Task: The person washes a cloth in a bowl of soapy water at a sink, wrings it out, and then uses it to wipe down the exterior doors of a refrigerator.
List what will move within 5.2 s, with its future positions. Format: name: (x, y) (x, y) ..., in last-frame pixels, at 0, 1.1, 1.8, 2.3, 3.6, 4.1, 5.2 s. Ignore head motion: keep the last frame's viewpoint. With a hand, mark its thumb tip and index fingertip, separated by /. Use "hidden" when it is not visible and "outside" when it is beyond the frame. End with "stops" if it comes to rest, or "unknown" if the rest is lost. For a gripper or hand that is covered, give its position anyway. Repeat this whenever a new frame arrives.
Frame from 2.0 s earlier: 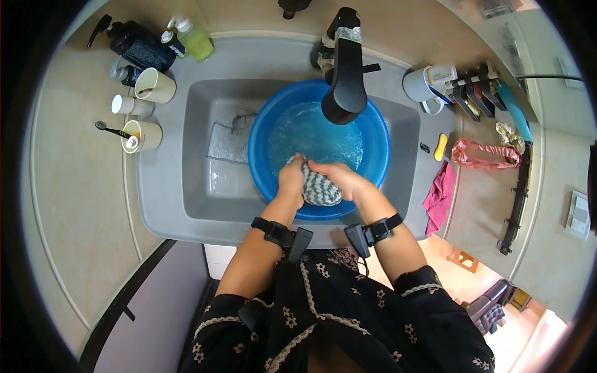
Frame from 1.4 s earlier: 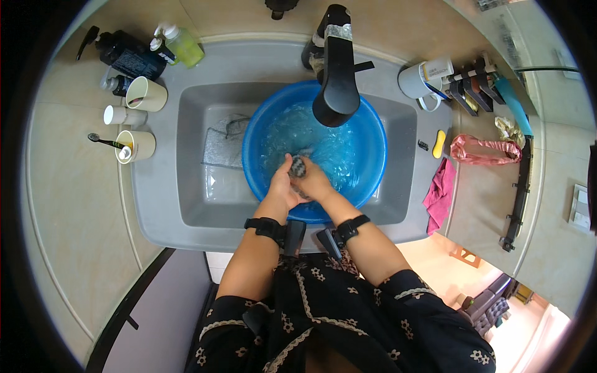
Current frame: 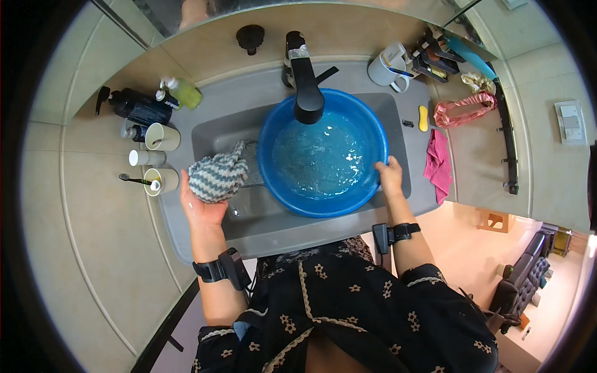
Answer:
grey and white striped cloth: (217, 177) (226, 174) (297, 164) (292, 161) (296, 153) (304, 141) (299, 167)
blue plastic basin: (323, 154) (414, 138) (315, 163) stops
black faucet lever: (327, 75) (327, 75) (327, 75) (313, 90) (332, 84) stops
left hand: (184, 169)/(206, 156) (195, 165)/(212, 155) (292, 164)/(293, 163) (278, 134)/(278, 132) (287, 121)/(296, 122) (283, 152)/(273, 140) (293, 157)/(302, 159)
right hand: (376, 162)/(378, 160) (436, 187)/(439, 189) (367, 152)/(380, 135) (315, 102)/(315, 91) (302, 149)/(300, 124) (336, 121)/(336, 113) (294, 166)/(302, 166)

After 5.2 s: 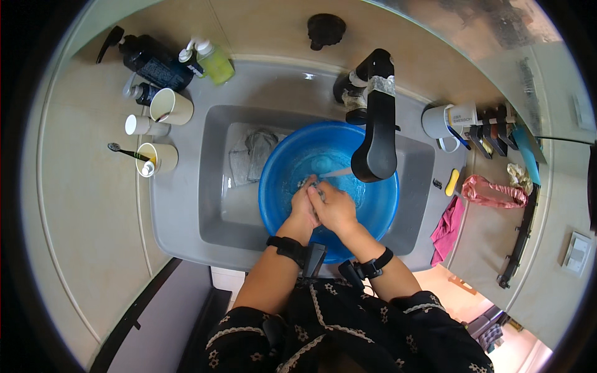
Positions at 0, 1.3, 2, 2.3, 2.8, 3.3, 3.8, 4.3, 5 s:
grey and white striped cloth: (313, 189) (321, 171) (307, 190) (327, 195) (320, 188) (326, 178) (343, 166) (330, 173) (323, 200)
black faucet lever: (397, 128) (397, 128) (397, 128) (397, 128) (397, 128) (397, 128) (397, 128) (399, 112) (400, 114)
left hand: (309, 174)/(319, 180) (315, 160)/(319, 156) (295, 170)/(309, 174) (309, 165)/(321, 169) (309, 165)/(318, 162) (303, 181)/(294, 180) (320, 164)/(330, 159) (322, 179)/(322, 160) (303, 171)/(322, 176)
right hand: (310, 190)/(317, 189) (340, 182)/(338, 178) (303, 186)/(309, 187) (327, 165)/(329, 166) (339, 195)/(345, 168) (348, 166)/(344, 150) (383, 185)/(375, 168) (395, 110)/(383, 114) (312, 196)/(319, 184)

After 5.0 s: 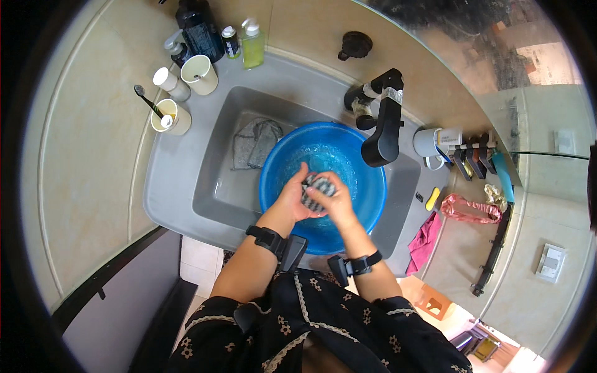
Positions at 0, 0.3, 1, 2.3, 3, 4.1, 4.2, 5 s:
grey and white striped cloth: (318, 192) (324, 194) (329, 202) (334, 222) (306, 180) (410, 334) (415, 338) (421, 363)
left hand: (305, 163)/(319, 172) (320, 171)/(319, 171) (335, 179)/(330, 176) (342, 227)/(338, 226) (301, 190)/(306, 169) (418, 336)/(418, 332) (419, 342)/(420, 339) (428, 363)/(423, 364)
right hand: (311, 185)/(319, 176) (326, 173)/(328, 172) (336, 178)/(323, 171) (331, 186)/(324, 188) (335, 212)/(339, 198) (401, 346)/(404, 343) (409, 345)/(411, 341) (432, 372)/(435, 370)

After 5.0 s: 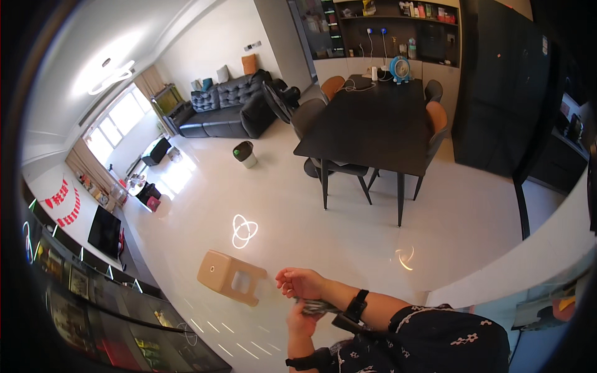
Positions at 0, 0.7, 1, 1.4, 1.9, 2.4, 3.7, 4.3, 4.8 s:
grey and white striped cloth: (317, 307) (227, 198) (226, 185) (212, 169) (214, 129) (238, 103) (296, 81) (296, 81) (300, 84)
beige charging cable: (356, 86) (356, 86) (356, 86) (356, 86) (356, 86) (356, 86) (356, 86) (347, 92) (348, 97)
left hand: (298, 298)/(306, 290) (220, 194)/(225, 193) (210, 183)/(215, 182) (197, 168)/(201, 167) (208, 128)/(211, 127) (228, 105)/(231, 106) (287, 71)/(289, 73) (288, 75)/(291, 76) (289, 75)/(292, 76)
right hand: (287, 272)/(279, 277) (255, 183)/(258, 180) (291, 155)/(293, 157) (250, 132)/(251, 133) (246, 117)/(247, 119) (253, 97)/(255, 99) (367, 96)/(376, 100) stops

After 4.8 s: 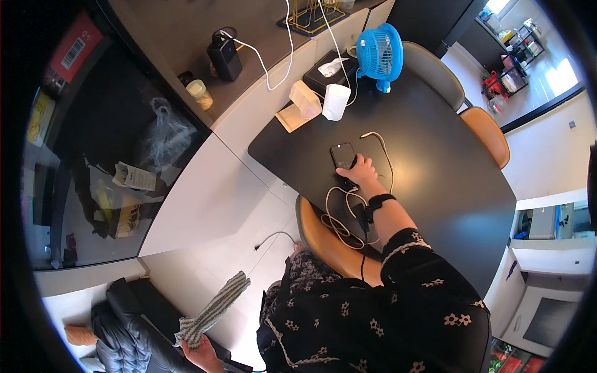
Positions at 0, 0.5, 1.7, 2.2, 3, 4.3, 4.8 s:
grey and white striped cloth: (211, 312) (200, 315) (201, 312) (201, 309) (195, 296) outside (471, 372)
black smartphone: (344, 160) (354, 176) stops
beige charging cable: (345, 216) (356, 204) (351, 205) (352, 204) (366, 216) stops
left hand: (182, 338)/(183, 331) (179, 332)/(180, 325) (175, 331)/(177, 324) (175, 328)/(177, 321) (166, 305)/(170, 300) outside/(398, 372) outside
right hand: (342, 170)/(362, 153) (362, 176)/(369, 170) (355, 194)/(355, 189) (355, 199)/(355, 194) (360, 215)/(356, 223) outside (467, 369)/(468, 367)

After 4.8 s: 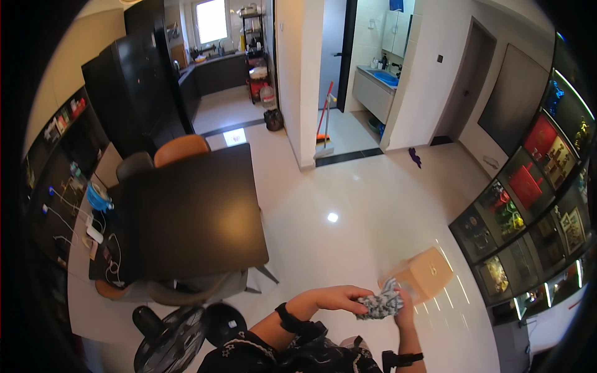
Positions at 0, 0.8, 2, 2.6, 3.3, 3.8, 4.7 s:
grey and white striped cloth: (381, 302) (319, 169) (230, 107) (176, 118) (149, 140) (156, 137) (148, 156)
clear glass mug: hidden hidden (99, 194) (99, 194) (99, 194) (101, 206) (84, 161)
left hand: (362, 314)/(377, 307) (316, 177)/(310, 177) (232, 106)/(229, 111) (180, 115)/(174, 122) (151, 134)/(148, 143) (154, 129)/(160, 136) (148, 150)/(149, 157)
right hand: (394, 296)/(393, 292) (327, 160)/(322, 154) (229, 83)/(227, 88) (193, 99)/(191, 100) (117, 152)/(115, 158) (106, 207)/(107, 213) (88, 159)/(92, 160)

